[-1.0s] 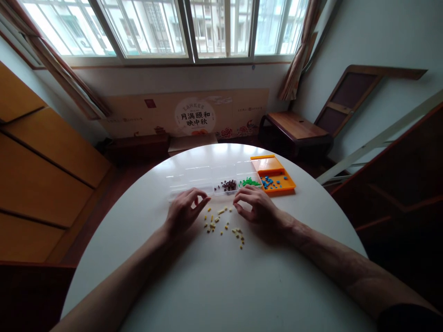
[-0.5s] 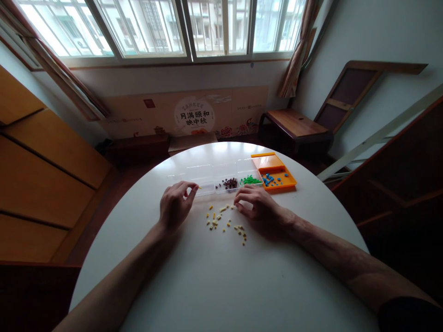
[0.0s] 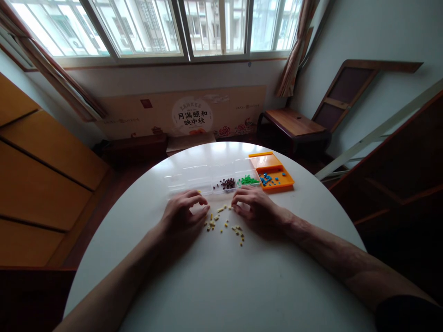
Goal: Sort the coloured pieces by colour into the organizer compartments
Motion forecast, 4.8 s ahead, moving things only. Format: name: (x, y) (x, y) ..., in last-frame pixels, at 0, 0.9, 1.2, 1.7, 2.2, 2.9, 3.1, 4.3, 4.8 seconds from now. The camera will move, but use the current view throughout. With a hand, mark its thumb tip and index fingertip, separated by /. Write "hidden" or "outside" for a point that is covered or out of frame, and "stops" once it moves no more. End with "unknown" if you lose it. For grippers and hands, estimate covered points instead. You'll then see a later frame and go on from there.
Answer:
small yellow bead: (208, 207) (203, 213) (204, 212) (194, 191) hidden hidden hidden hidden hidden
small yellow bead: (203, 218) (203, 218) (203, 218) (203, 218) (203, 218) (202, 208) (201, 202) hidden hidden
left hand: (207, 206)/(206, 208) (201, 201)/(200, 204) (203, 212)/(205, 214) (192, 191)/(192, 191) (200, 204)/(200, 205) (201, 208)/(201, 210) (198, 203)/(200, 205) (205, 214)/(207, 212) (209, 217)/(211, 217)

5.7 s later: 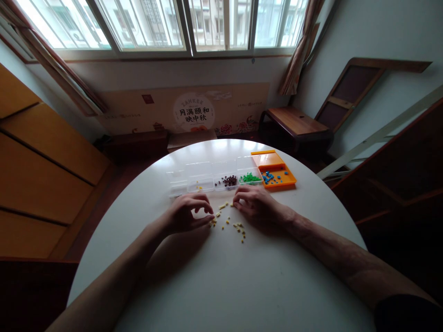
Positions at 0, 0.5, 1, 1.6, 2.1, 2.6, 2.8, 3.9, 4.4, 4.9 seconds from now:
small yellow bead: (213, 225) (214, 222) (201, 190) hidden hidden hidden hidden hidden hidden hidden
small yellow bead: (222, 228) (222, 228) (222, 228) (222, 228) (223, 222) (196, 186) (199, 189) hidden hidden hidden
small yellow bead: (227, 222) (227, 222) (227, 222) (227, 222) (227, 222) (227, 222) (227, 222) (198, 187) hidden hidden
small yellow bead: (244, 236) (244, 236) (244, 236) (244, 236) (244, 236) (244, 236) (244, 236) (244, 236) (243, 234) (243, 227)
left hand: (213, 216)/(212, 217) (213, 224)/(216, 227) (201, 190)/(201, 190) (216, 217)/(218, 216) (221, 221)/(222, 223) (195, 185)/(195, 186) (196, 186)/(197, 186) (198, 186)/(197, 189) (196, 185)/(195, 187) (237, 241)/(237, 233)
right hand: (237, 205)/(236, 206) (238, 205)/(236, 206) (238, 205)/(237, 207) (237, 205)/(236, 206) (237, 204)/(235, 205) (238, 205)/(236, 207) (238, 205)/(236, 207) (240, 210)/(238, 212) (246, 235)/(245, 237) (249, 227)/(248, 232)

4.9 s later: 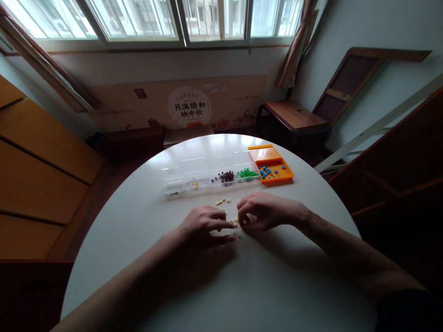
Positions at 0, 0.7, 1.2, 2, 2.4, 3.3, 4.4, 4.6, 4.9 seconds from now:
small yellow bead: (239, 237) (225, 214) (191, 182) hidden hidden hidden hidden hidden hidden
small yellow bead: (241, 224) (236, 198) (233, 200) (226, 204) (226, 206) (189, 183) hidden hidden hidden
small yellow bead: (241, 232) (241, 232) (241, 232) (241, 232) (241, 232) (238, 223) (220, 212) (220, 213) (191, 190)
left hand: (235, 239)/(235, 231) (223, 215)/(223, 217) (188, 182)/(190, 180) (226, 208)/(227, 209) (227, 210)/(227, 210) (187, 183)/(188, 184) (222, 212)/(224, 211) (223, 215)/(225, 212) (196, 190)/(198, 189)
right hand: (247, 225)/(246, 230) (239, 201)/(239, 203) (237, 203)/(236, 204) (229, 206)/(228, 206) (228, 209)/(228, 208) (244, 224)/(242, 222) (226, 213)/(224, 212) (226, 215)/(226, 213) (230, 205)/(229, 198)

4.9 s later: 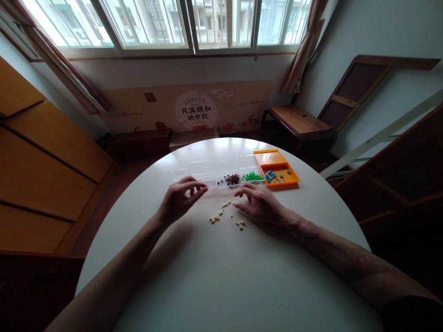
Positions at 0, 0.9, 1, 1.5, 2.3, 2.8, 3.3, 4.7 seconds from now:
small yellow bead: (207, 188) (186, 186) hidden hidden hidden hidden hidden hidden
small yellow bead: hidden (237, 203) (235, 201) (230, 212) (199, 186) hidden hidden hidden
small pale yellow bead: (244, 224) (244, 224) (244, 224) (244, 224) (244, 224) (244, 224) (244, 224) (236, 216)
left hand: (206, 190)/(207, 189) (185, 185)/(182, 187) (196, 188)/(195, 189) (229, 213)/(227, 213) (198, 187)/(198, 189) (179, 185)/(179, 186) (223, 206)/(222, 205) (177, 185)/(175, 187)
right hand: (237, 206)/(236, 199) (238, 203)/(238, 203) (236, 203)/(237, 203) (233, 215)/(232, 213) (233, 207)/(228, 203) (234, 204)/(233, 206) (234, 206)/(233, 205) (237, 218)/(238, 218)

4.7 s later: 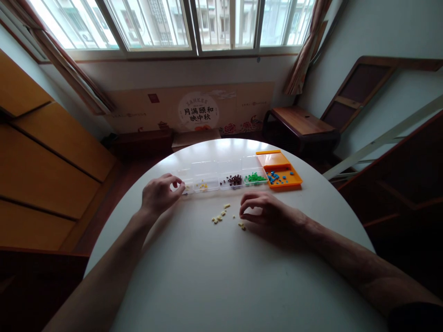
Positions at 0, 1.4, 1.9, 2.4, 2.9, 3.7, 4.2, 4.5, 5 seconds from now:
small pale yellow bead: (244, 228) (218, 195) (186, 186) hidden hidden hidden hidden hidden hidden
small pale yellow bead: (243, 222) hidden (240, 220) (238, 216) (237, 209) (237, 215) (229, 208) (189, 183) (185, 185)
left hand: (182, 184)/(180, 186) (218, 197)/(219, 197) (185, 185)/(184, 187) (189, 182)/(189, 185) (235, 211)/(237, 210) (238, 216)/(238, 217) (229, 209)/(227, 209) (188, 182)/(186, 183) (183, 184)/(182, 183)
right hand: (242, 218)/(243, 218) (243, 233)/(241, 220) (241, 225)/(241, 225) (240, 222)/(240, 220) (240, 211)/(239, 208) (239, 218)/(245, 214) (241, 218)/(247, 213) (257, 213)/(257, 212) (259, 221)/(259, 221)

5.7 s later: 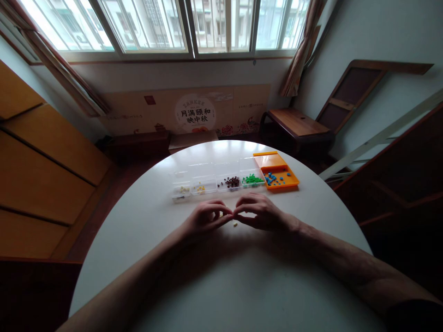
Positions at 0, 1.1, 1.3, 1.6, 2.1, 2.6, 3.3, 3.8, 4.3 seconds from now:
small pale yellow bead: (235, 225) (236, 218) (236, 213) (236, 212) (214, 197) (181, 190) hidden hidden hidden
small pale yellow bead: (233, 221) (233, 221) (233, 221) (233, 221) (233, 221) (233, 220) (234, 212) (232, 217) (197, 194)
left hand: (233, 218)/(234, 218) (185, 188)/(183, 189) (198, 190)/(196, 191) (234, 219)/(232, 215) (213, 198)/(213, 200) (180, 188)/(180, 188) (230, 220)/(232, 216) (231, 220)/(231, 221) (197, 194)/(196, 197)

